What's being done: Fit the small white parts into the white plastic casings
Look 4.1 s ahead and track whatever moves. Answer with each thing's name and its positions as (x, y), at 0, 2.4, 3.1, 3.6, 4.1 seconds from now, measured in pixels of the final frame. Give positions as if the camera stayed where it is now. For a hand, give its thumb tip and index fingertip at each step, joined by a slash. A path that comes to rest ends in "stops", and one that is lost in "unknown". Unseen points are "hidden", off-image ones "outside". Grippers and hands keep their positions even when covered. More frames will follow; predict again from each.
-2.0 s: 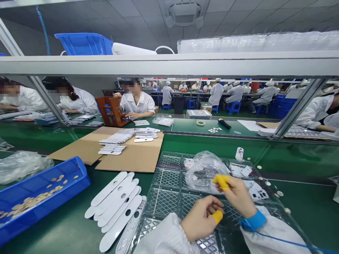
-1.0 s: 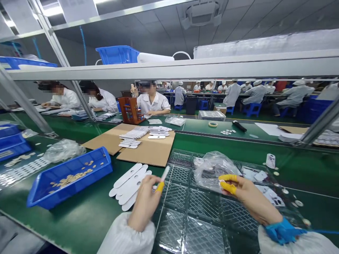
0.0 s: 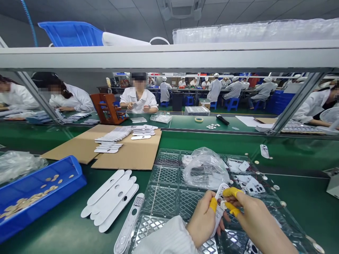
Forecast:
white plastic casing: (219, 208) (215, 202) (220, 204) (226, 206) (213, 192)
small white circuit board: hidden (252, 209) (225, 196) (228, 203) (214, 185)
small white round button: (223, 204) (214, 204) hidden hidden hidden
left hand: (219, 202)/(222, 204) (221, 210)/(216, 194) (227, 204)/(225, 201) (231, 209)/(228, 205) (214, 193)/(219, 188)
right hand: (235, 207)/(225, 202) (264, 212)/(262, 201) (232, 200)/(236, 189) (236, 200)/(232, 197) (215, 220)/(215, 217)

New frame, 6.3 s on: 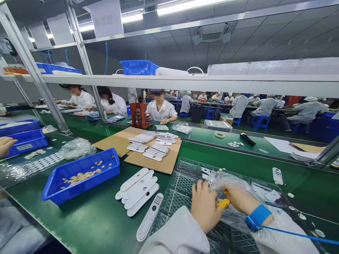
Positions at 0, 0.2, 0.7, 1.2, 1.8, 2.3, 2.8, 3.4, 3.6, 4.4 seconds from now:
white plastic casing: (150, 217) (150, 217) (150, 217) (155, 209) (227, 204) (249, 231) (251, 232) (249, 233) (251, 235) (253, 239)
small white round button: hidden hidden hidden hidden (243, 218) (252, 240) hidden hidden hidden (256, 237)
left hand: (222, 207)/(222, 203) (210, 200)/(214, 193) (201, 200)/(206, 192) (152, 215)/(151, 211) (231, 213)/(230, 208) (258, 251)/(258, 241) (251, 240)/(257, 239) (256, 231)/(257, 237) (255, 236)/(258, 242) (264, 253)/(263, 242)
right hand: (227, 195)/(217, 189) (231, 207)/(218, 194) (228, 200)/(220, 195) (221, 199)/(218, 200) (246, 221)/(241, 214) (268, 253)/(257, 235) outside/(312, 253) outside outside outside

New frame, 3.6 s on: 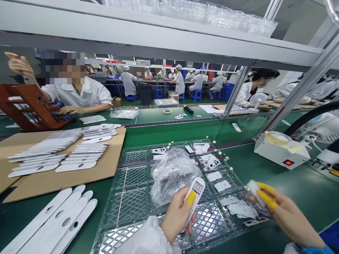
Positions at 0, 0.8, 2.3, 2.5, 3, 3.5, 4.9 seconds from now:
white plastic casing: (192, 202) (185, 208) (154, 224) hidden (174, 167) (190, 148) (190, 148)
white plastic casing: (68, 225) (68, 225) (68, 225) (68, 225) (68, 225) (68, 225) (167, 204)
small white circuit board: (256, 191) (251, 179) (201, 197) (199, 196) (199, 154) hidden hidden
left hand: (196, 199)/(198, 201) (202, 209)/(202, 197) (205, 204)/(211, 201) (201, 201)/(208, 198) (197, 199)/(198, 191) (201, 205)/(201, 200) (159, 200)/(162, 202)
right hand: (261, 199)/(254, 186) (258, 177)/(248, 177) (207, 189)/(203, 188) (202, 192)/(200, 186) (201, 174)/(202, 174) unknown

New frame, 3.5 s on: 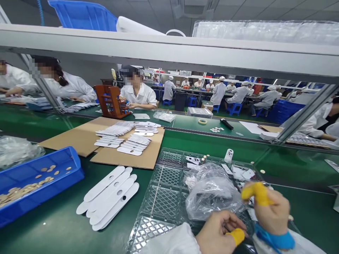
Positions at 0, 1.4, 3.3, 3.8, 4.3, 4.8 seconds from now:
white plastic casing: (114, 200) (215, 226) (227, 218) (228, 218) (231, 226) (236, 230)
left hand: (249, 238)/(248, 233) (215, 208)/(215, 212) (235, 211)/(232, 211) (232, 212)/(234, 215) (237, 242)/(243, 213) (255, 245)/(252, 216)

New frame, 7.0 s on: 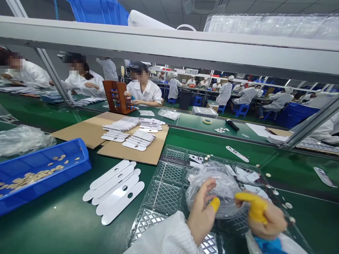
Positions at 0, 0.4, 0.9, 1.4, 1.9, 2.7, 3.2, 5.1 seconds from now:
white plastic casing: (118, 195) (118, 195) (122, 206) (178, 192) (195, 176) (202, 181) (205, 183) (202, 180)
clear plastic bag of parts: (213, 188) (206, 179) stops
left hand: (217, 202)/(215, 183) (203, 191)/(205, 180) (139, 202)/(145, 191) (172, 208)/(175, 208) (197, 176)/(195, 176) (200, 180)/(203, 179) (208, 188)/(209, 183) (211, 180)/(206, 176)
right hand: (237, 204)/(232, 201) (209, 185)/(203, 176) (208, 185)/(203, 183) (209, 186)/(203, 182) (207, 181)/(203, 175) (210, 182)/(210, 178) (207, 183)/(213, 177) unknown

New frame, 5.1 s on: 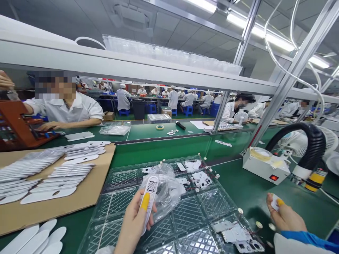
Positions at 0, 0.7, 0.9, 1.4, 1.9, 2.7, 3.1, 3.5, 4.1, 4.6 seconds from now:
white plastic casing: (149, 202) (149, 203) (150, 200) (154, 203) (154, 206) (157, 204) (159, 203) (146, 194) (179, 160) (179, 160)
small white circuit board: hidden (182, 173) (162, 185) (159, 193) (159, 195) (159, 198) (161, 198) (144, 186) hidden hidden
left hand: (154, 198)/(152, 194) (153, 199)/(153, 195) (154, 199)/(152, 196) (153, 199)/(155, 201) (151, 206)/(155, 203) (155, 203)/(159, 202) (157, 209)/(160, 204) (145, 198)/(149, 189) (150, 205)/(153, 198) (141, 202)/(143, 199)

